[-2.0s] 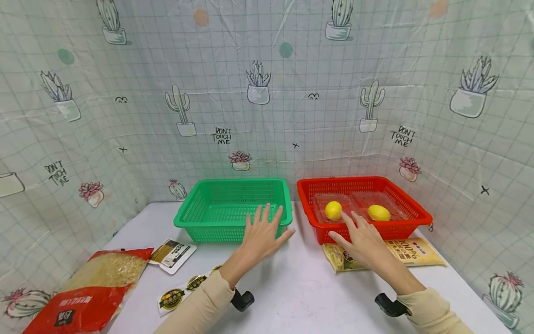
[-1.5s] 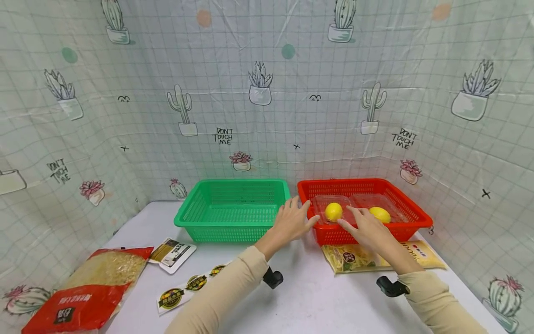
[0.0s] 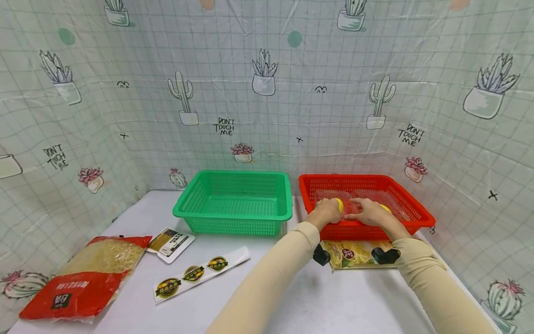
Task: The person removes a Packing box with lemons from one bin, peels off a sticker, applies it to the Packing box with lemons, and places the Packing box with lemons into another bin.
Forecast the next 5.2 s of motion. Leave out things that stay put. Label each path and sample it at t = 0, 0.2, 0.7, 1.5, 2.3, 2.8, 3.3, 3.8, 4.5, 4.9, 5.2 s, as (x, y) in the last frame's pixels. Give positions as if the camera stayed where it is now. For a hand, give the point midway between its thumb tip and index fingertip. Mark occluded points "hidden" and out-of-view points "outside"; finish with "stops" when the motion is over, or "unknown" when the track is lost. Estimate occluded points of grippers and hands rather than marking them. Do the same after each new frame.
clear plastic box with lemon: (337, 204) (337, 204) (338, 204) (338, 196) (329, 198) (322, 210) (312, 217) (305, 223) (292, 235) (286, 247) (287, 252)
right hand: (346, 208) (347, 208) (350, 207) (353, 191) (347, 187) (336, 187) (326, 193) (321, 202) (316, 218) (316, 229) (314, 237)

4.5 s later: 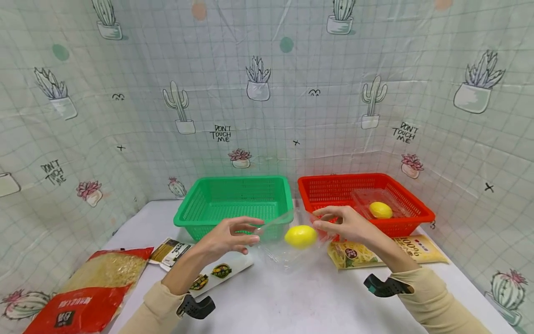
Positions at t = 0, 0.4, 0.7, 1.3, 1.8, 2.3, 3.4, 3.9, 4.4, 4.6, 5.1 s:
clear plastic box with lemon: (293, 238) (287, 250) (288, 255) (287, 261) stops
left hand: (263, 229) (258, 233) (258, 234) (260, 237) (261, 239) (259, 238) (224, 268) stops
right hand: (316, 219) (317, 231) (315, 238) (311, 244) stops

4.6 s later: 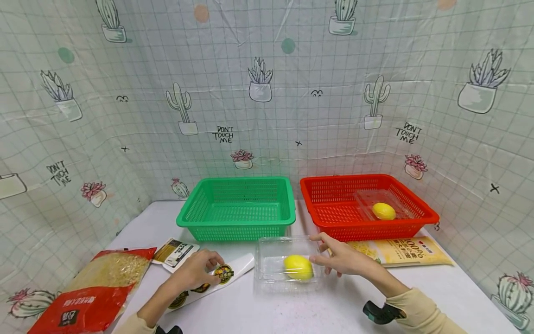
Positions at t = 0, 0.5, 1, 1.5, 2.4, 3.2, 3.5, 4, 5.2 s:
round black and yellow sticker: (224, 273) (224, 273) (223, 272) (225, 265) (263, 240) (284, 243) (286, 242) (287, 243) (288, 252)
left hand: (225, 272) (224, 272) (222, 267) (226, 259) (261, 235) (283, 236) (283, 237) (283, 241) (283, 247)
right hand: (310, 248) (310, 248) (310, 248) (310, 248) (304, 244) (292, 239) (294, 239) (295, 240) (294, 249)

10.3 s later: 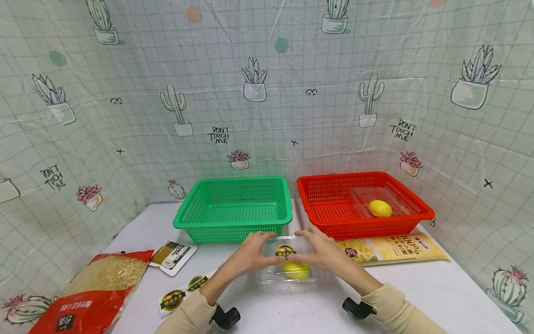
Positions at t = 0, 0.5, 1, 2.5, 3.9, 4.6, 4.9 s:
clear plastic box with lemon: (286, 264) (286, 264) (286, 265) (284, 262) (275, 213) (264, 201) (261, 197)
round black and yellow sticker: (285, 251) (285, 251) (285, 251) (284, 247) (275, 201) (262, 189) (258, 187)
left hand: (283, 245) (281, 243) (269, 236) (262, 234) (253, 203) (248, 194) (247, 192)
right hand: (292, 244) (295, 246) (307, 261) (312, 262) (304, 201) (288, 189) (285, 189)

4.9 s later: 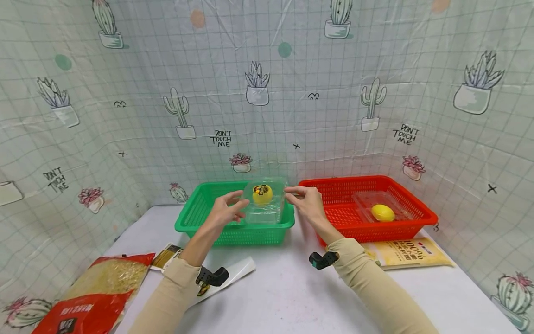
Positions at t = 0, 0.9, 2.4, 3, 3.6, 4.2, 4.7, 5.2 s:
clear plastic box with lemon: (382, 208) (382, 208) (382, 208) (382, 208) (382, 208) (382, 208) (378, 208) (364, 210)
round black and yellow sticker: (260, 190) (259, 195) (262, 206) stops
left hand: (249, 195) (250, 200) (253, 213) (257, 205) (296, 206) (336, 211) (344, 213) (347, 217)
right hand: (287, 192) (272, 206) (274, 218) (281, 209) (342, 207) (384, 207) (389, 206) (377, 209)

